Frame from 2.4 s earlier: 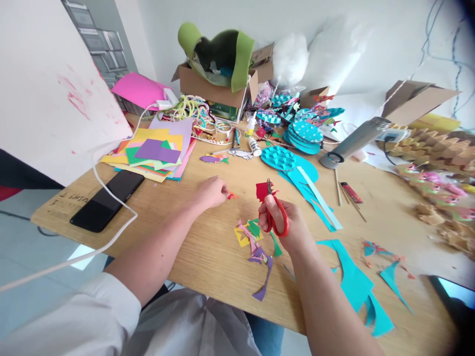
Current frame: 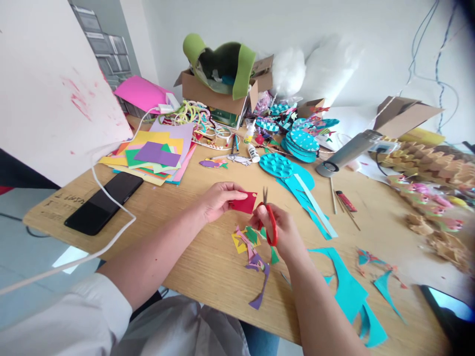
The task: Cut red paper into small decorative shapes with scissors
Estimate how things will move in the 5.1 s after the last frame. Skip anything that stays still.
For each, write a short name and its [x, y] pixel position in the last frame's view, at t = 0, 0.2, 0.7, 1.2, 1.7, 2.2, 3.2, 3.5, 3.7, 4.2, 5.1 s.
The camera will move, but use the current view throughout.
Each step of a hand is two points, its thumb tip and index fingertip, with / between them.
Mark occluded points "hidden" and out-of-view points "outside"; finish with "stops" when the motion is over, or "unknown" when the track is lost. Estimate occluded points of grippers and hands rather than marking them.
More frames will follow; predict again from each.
red-handled scissors: [269, 219] [262, 226] stops
right hand: [253, 208]/[257, 219] [245, 216]/[251, 229] [246, 219]/[247, 233] [245, 219]/[249, 233] stops

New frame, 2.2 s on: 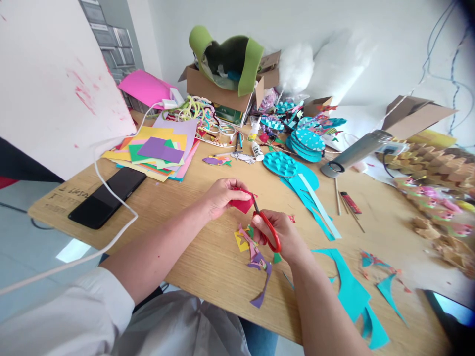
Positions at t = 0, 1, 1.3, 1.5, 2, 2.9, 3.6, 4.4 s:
left hand: [252, 198]/[246, 191] [254, 198]/[248, 195] [253, 199]/[249, 195] [253, 198]/[251, 197] stops

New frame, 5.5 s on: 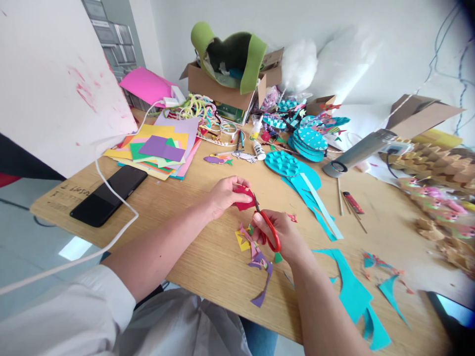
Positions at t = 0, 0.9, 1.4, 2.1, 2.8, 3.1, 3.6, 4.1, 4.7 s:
red paper piece: [244, 198] [245, 195] [248, 190] [253, 188] [254, 190] [254, 190] [253, 191] [258, 193] [259, 194]

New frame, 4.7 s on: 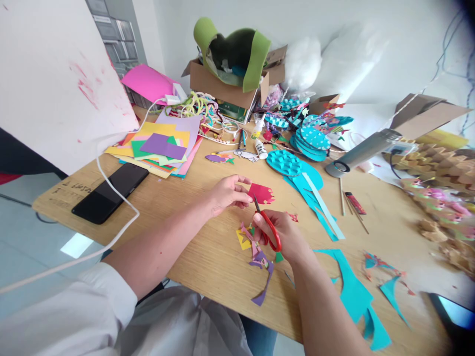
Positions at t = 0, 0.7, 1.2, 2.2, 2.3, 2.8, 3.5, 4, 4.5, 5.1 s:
red paper piece: [260, 194] [263, 196] [266, 198] [267, 202] stops

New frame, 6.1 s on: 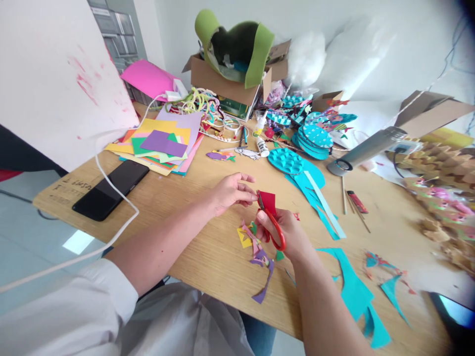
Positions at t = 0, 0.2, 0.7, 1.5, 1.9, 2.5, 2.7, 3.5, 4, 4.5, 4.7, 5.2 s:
red-handled scissors: [271, 223] [271, 224] [272, 225] [271, 224] [270, 224] [270, 224] [271, 224] [275, 220] [281, 218] [284, 217] [286, 217] [269, 227]
red paper piece: [267, 203] [268, 204] [268, 205] [269, 204] [269, 205] [269, 205] [268, 205] [275, 201] [283, 199] [287, 199] [288, 198] [252, 209]
tiny red paper cutout: hidden hidden hidden hidden hidden hidden [255, 198] [255, 199] [228, 194] stops
left hand: [261, 199]/[255, 182] [260, 200]/[255, 183] [260, 201]/[256, 184] [257, 197]/[256, 182] [257, 198]/[257, 183] [257, 197]/[257, 183] [257, 197]/[257, 183] [256, 194]/[254, 181] [231, 189]/[233, 178] [228, 187]/[231, 183] [244, 180]/[243, 178] [264, 204]/[260, 205]
right hand: [253, 215]/[259, 231] [253, 215]/[258, 231] [253, 217]/[262, 233] [252, 216]/[257, 232] [251, 216]/[256, 231] [250, 216]/[258, 232] [251, 216]/[258, 231] [256, 210]/[262, 229] [263, 206]/[265, 221] [266, 204]/[269, 220] [266, 205]/[268, 222] [248, 222]/[254, 234]

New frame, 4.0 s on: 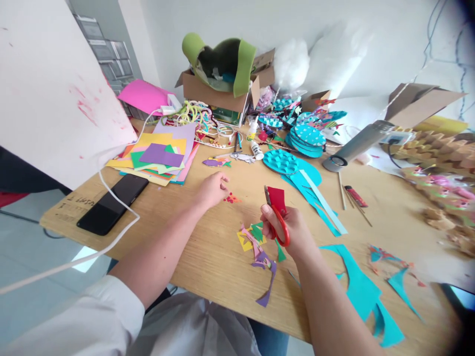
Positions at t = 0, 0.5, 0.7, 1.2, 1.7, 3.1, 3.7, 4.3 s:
red-handled scissors: [277, 219] [280, 217] [281, 217] [266, 228] [271, 223] [302, 204] [283, 207] [284, 207]
red paper piece: [277, 200] [281, 199] [281, 199] [248, 212] [251, 203] [266, 216] [259, 202] [259, 205]
left hand: [229, 194]/[230, 183] [225, 192]/[228, 188] [239, 184]/[239, 183] [259, 207]/[256, 207] [256, 207]/[255, 194] [268, 223]/[268, 205] [264, 208]/[260, 187] [266, 206]/[261, 205]
right hand: [258, 208]/[263, 223] [261, 206]/[266, 221] [261, 207]/[265, 223] [245, 225]/[253, 236] [256, 216]/[258, 231] [295, 192]/[286, 200] [264, 203]/[273, 203] [264, 201]/[272, 202]

